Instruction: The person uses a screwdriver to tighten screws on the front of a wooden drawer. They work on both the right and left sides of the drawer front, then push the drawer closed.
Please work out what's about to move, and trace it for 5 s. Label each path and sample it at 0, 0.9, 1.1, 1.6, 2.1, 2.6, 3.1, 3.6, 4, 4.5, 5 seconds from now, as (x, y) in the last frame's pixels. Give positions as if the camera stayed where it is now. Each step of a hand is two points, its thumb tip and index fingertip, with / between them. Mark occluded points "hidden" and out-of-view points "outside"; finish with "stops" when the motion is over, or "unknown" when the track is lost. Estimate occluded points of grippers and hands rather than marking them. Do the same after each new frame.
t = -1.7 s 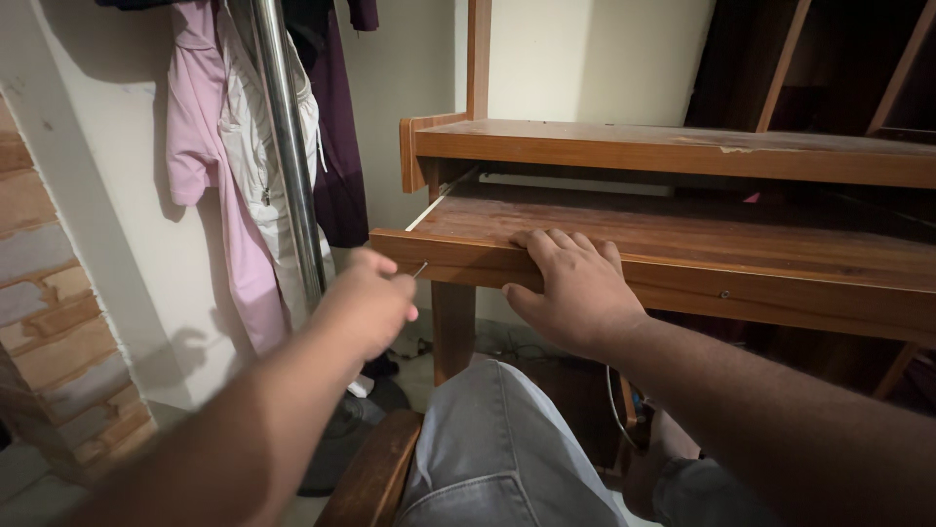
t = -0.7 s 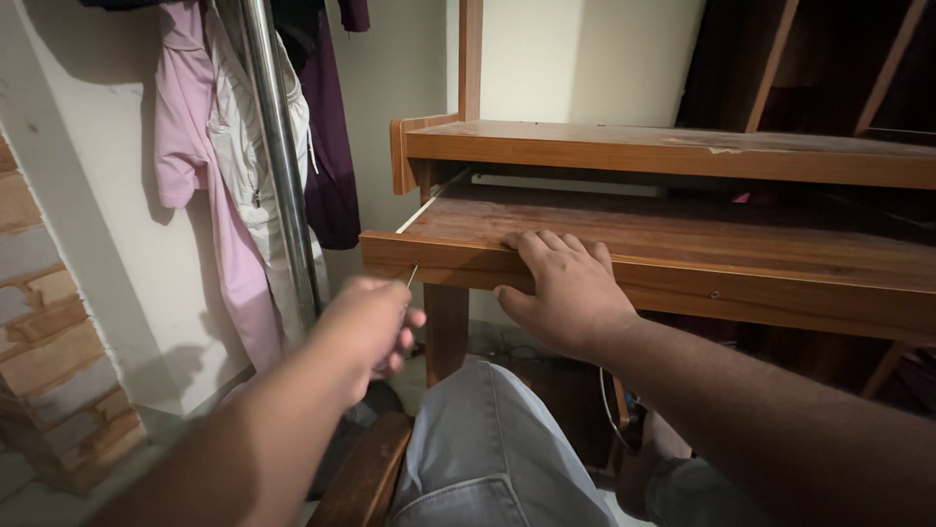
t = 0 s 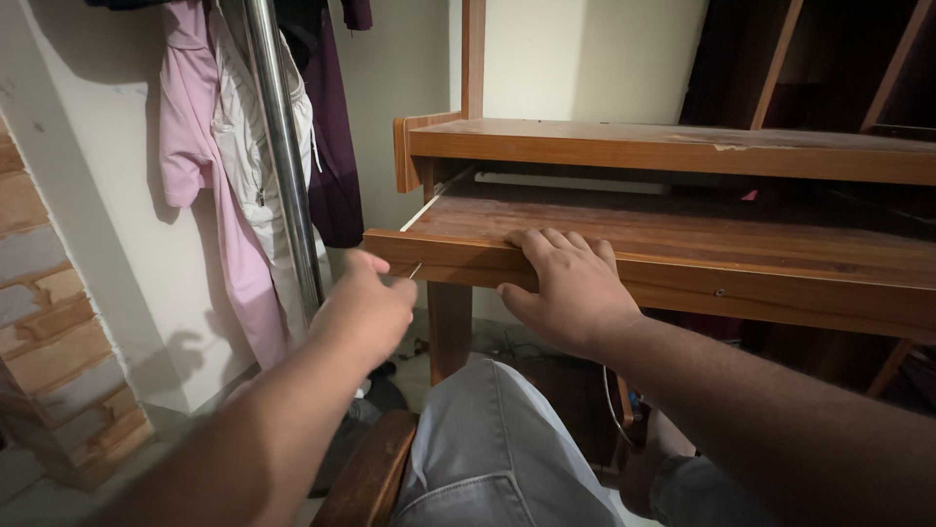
clear-handled screwdriver: (407, 284) (409, 287) (399, 302) (402, 300) (394, 303) (407, 288) (403, 299) (405, 288) (396, 302) (400, 303) (394, 297)
left hand: (404, 288)/(380, 276) (403, 293)/(397, 293) (400, 288)/(407, 300) (401, 289)/(405, 298) (394, 286)/(402, 301) (405, 290)/(398, 292) (404, 288)/(407, 297) (407, 295)/(380, 269) (395, 290)/(400, 300) stops

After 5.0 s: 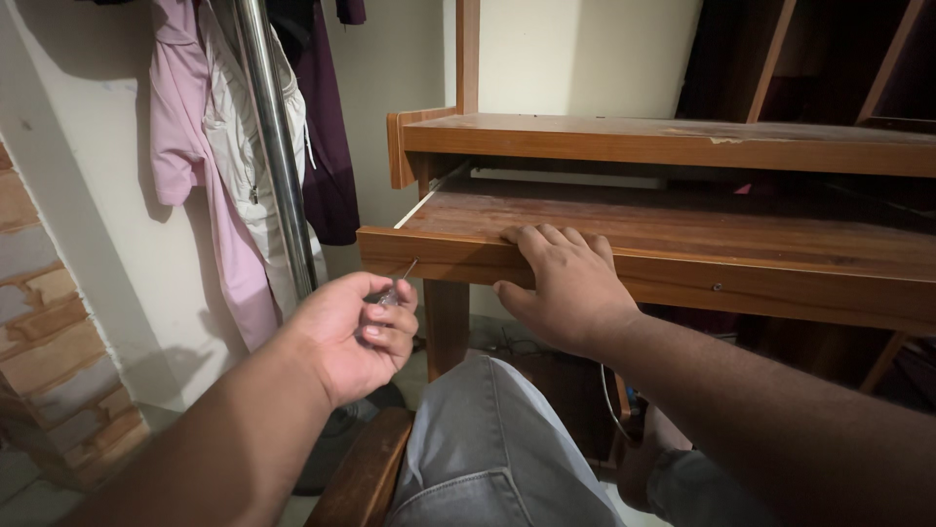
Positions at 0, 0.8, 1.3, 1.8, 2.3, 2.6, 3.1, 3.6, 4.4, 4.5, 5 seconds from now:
clear-handled screwdriver: (390, 293) (396, 300) (398, 288) (393, 301) (393, 295) (398, 294) (404, 281) (405, 283) (398, 313) (407, 298) (539, 201)
left hand: (391, 283)/(392, 291) (393, 290)/(398, 299) (394, 283)/(375, 281) (396, 287)/(393, 299) (393, 290)/(392, 298) (393, 290)/(397, 297) (398, 288)/(398, 297) (401, 290)/(396, 296) (400, 288)/(408, 301) (405, 267)/(413, 273) (532, 182)/(538, 188)
right hand: (502, 289)/(516, 235) (501, 288)/(514, 233) (502, 288)/(515, 232) (501, 289)/(515, 234) (502, 289)/(516, 234) (503, 288)/(517, 233) (503, 289)/(517, 233) (504, 290)/(518, 234) (501, 292)/(513, 235) (498, 287)/(513, 233) (592, 214)/(575, 208)

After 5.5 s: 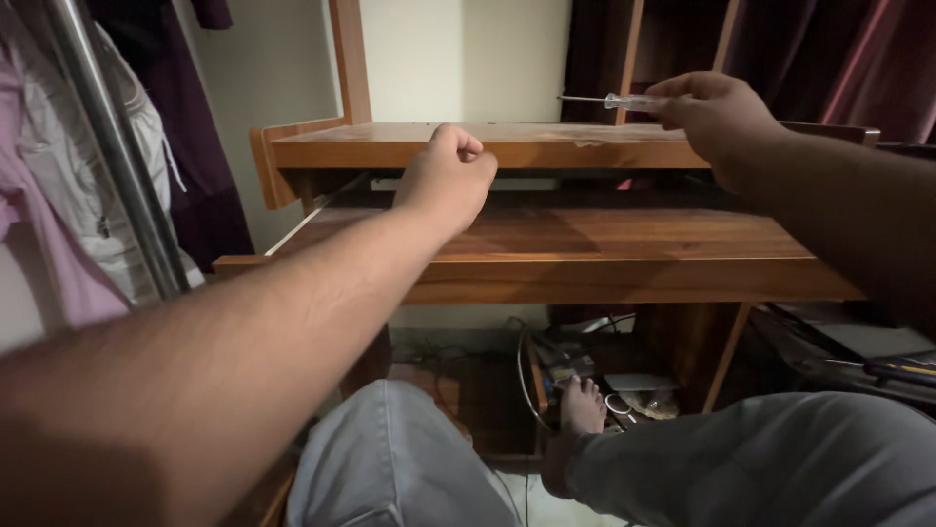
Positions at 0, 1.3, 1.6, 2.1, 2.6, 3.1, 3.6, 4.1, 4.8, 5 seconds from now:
clear-handled screwdriver: (617, 101) (596, 136) stops
wooden sliding drawer: (578, 249) (578, 249) (568, 244) (553, 219) (548, 213) (554, 220) (556, 224) (548, 213) (562, 219) (562, 219)
left hand: (487, 160)/(474, 152) (299, 256)/(292, 293) (322, 240)/(331, 271) (349, 208)/(357, 245) (358, 197)/(365, 235) (346, 210)/(355, 248) (341, 215)/(350, 249) (359, 197)/(365, 228) (392, 216)/(407, 242) (482, 237)/(514, 252)
right hand: (653, 106)/(651, 105) (882, 250)/(854, 287) (867, 243)/(829, 266) (789, 207)/(771, 232) (760, 201)/(747, 228) (795, 212)/(770, 230) (796, 219)/(786, 250) (753, 194)/(729, 214) (688, 217)/(681, 254) (561, 236)/(569, 214)

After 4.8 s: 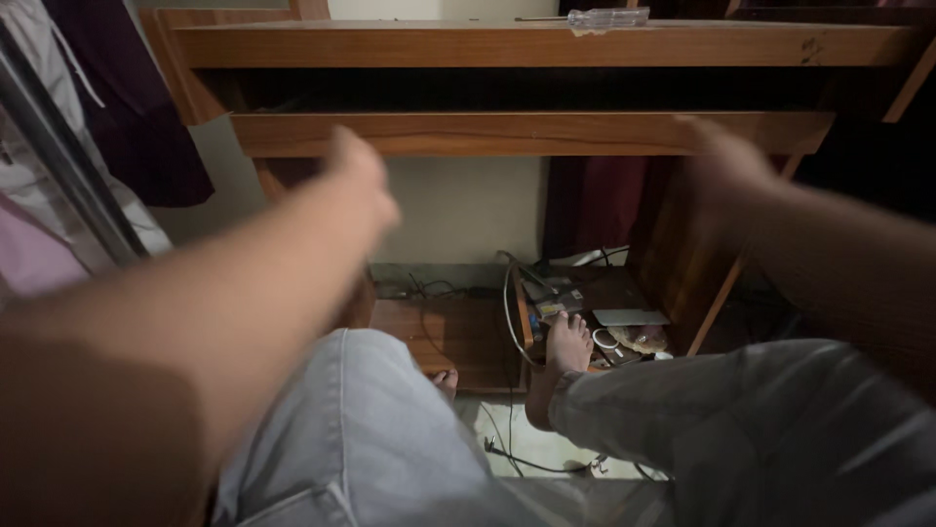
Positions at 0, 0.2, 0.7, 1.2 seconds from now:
left hand: (340, 125)/(364, 159) (450, 150)/(490, 170) (562, 87)/(604, 168) unknown
right hand: (694, 121)/(679, 169) (539, 141)/(551, 117) (666, 280)/(656, 206) unknown

